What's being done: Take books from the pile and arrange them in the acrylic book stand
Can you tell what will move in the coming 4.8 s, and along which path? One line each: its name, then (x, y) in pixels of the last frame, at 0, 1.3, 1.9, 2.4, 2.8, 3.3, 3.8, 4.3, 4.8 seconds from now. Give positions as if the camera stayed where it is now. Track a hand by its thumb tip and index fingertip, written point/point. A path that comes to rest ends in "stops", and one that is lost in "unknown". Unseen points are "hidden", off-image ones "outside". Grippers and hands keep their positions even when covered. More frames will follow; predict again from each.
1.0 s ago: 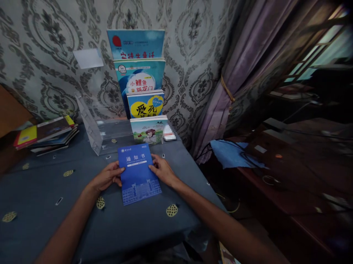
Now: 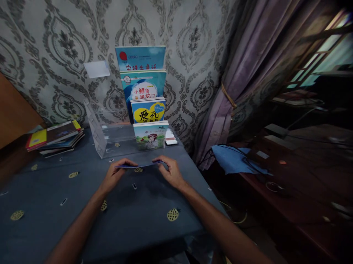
blue booklet with white lettering: (142, 166) (150, 131) (149, 136) stops
left hand: (130, 164)/(135, 166) (136, 134)/(138, 136) (135, 139)/(137, 140) (135, 139)/(135, 132) (136, 139)/(137, 134) (136, 140)/(136, 134) (135, 141)/(136, 136) (136, 142)/(136, 135) (133, 145)/(133, 135)
right hand: (158, 164)/(151, 163) (162, 134)/(160, 136) (161, 138)/(160, 136) (163, 137)/(163, 131) (163, 138)/(161, 131) stops

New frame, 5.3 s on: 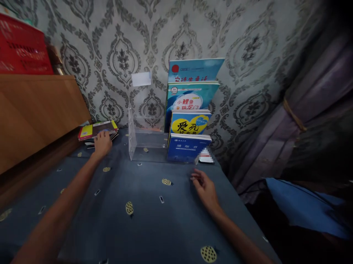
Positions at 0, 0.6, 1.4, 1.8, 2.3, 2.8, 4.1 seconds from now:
paperback with blue illustrated front and dark brown back: (103, 128) (103, 129) (111, 170) (110, 172) (125, 195) (170, 214) (170, 196)
left hand: (108, 139)/(108, 133) (103, 138)/(104, 133) (107, 182)/(108, 182) (107, 162)/(107, 157) (120, 180)/(121, 170) (164, 191)/(163, 178) (154, 193)/(154, 180)
right hand: (193, 176)/(192, 169) (190, 177)/(186, 173) (188, 179)/(183, 177) (188, 180)/(183, 177) (186, 181)/(180, 178) (182, 181)/(175, 173) (184, 180)/(178, 178)

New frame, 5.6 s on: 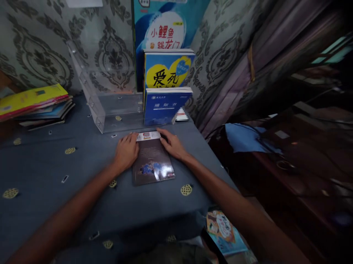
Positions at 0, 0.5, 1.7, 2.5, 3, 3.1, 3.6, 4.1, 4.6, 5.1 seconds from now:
paperback with blue illustrated front and dark brown back: (151, 156) (147, 155) (152, 157) (149, 157) (149, 157) (150, 158) (151, 158) (152, 159) (151, 157) (152, 191)
left hand: (136, 143)/(138, 135) (145, 146)/(156, 139) (162, 179)/(176, 179) (124, 145)/(134, 140) (125, 169)/(138, 163) (125, 178)/(140, 171) (130, 196)/(147, 189) (166, 191)/(180, 189) (170, 190)/(174, 177) (162, 224)/(172, 209)
right hand: (161, 139)/(155, 129) (162, 136)/(152, 127) (159, 141)/(153, 130) (158, 142)/(152, 134) (158, 142)/(152, 135) (158, 142)/(152, 135) (158, 142)/(151, 134) (158, 142)/(151, 135) (158, 142)/(152, 134) (158, 146)/(160, 154)

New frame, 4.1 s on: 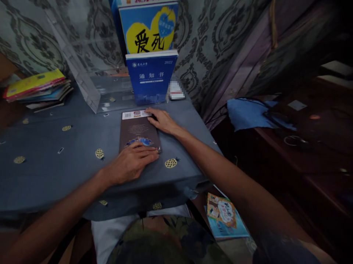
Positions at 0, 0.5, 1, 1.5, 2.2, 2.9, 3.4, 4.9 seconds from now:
paperback with blue illustrated front and dark brown back: (139, 133) (139, 132) (134, 160) (127, 149) (131, 109) (138, 138) stops
left hand: (148, 160)/(162, 159) (153, 160)/(159, 149) (142, 188)/(153, 176) (118, 168)/(128, 152) unknown
right hand: (149, 119)/(142, 112) (149, 119)/(143, 111) (145, 120)/(148, 129) (134, 127)/(134, 137) (143, 111)/(140, 109) (153, 116)/(149, 110) (155, 117)/(149, 108) (157, 116)/(148, 106)

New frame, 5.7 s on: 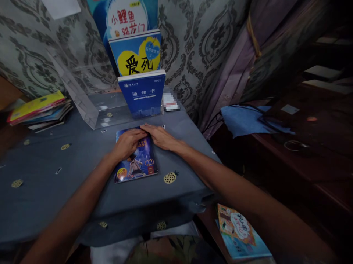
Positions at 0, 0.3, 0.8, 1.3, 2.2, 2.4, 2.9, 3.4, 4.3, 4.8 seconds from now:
paperback with blue illustrated front and dark brown back: (135, 153) (135, 153) (135, 153) (135, 153) (134, 153) (134, 154) (129, 154) (128, 156) (129, 155) (132, 153)
left hand: (138, 139)/(150, 136) (138, 141)/(150, 139) (139, 142)/(150, 140) (141, 148)/(153, 148) (142, 179)/(160, 173) (146, 184)/(158, 173) (148, 189)/(153, 176) (118, 195)/(124, 183) stops
right hand: (151, 135)/(137, 127) (153, 136)/(138, 128) (155, 140)/(140, 130) (153, 140)/(141, 131) (154, 139)/(141, 131) (150, 142)/(140, 133) (144, 165)/(137, 149) (144, 167)/(136, 152) (114, 160)/(109, 151) (116, 143)/(114, 132)

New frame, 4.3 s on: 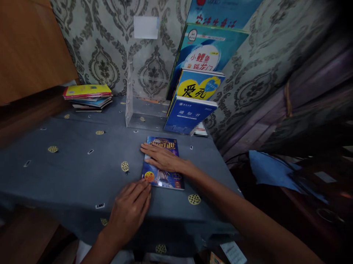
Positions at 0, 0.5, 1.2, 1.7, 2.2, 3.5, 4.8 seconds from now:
left hand: (147, 193)/(154, 187) (147, 195)/(154, 188) (149, 193)/(154, 187) (155, 181)/(157, 176) (170, 170)/(169, 159) (171, 147)/(174, 143) (179, 163)/(172, 154)
right hand: (144, 161)/(138, 150) (146, 146)/(145, 135) (163, 147)/(162, 138) (170, 155)/(171, 143) (175, 146)/(172, 138) (181, 144)/(175, 137) (185, 137)/(178, 141)

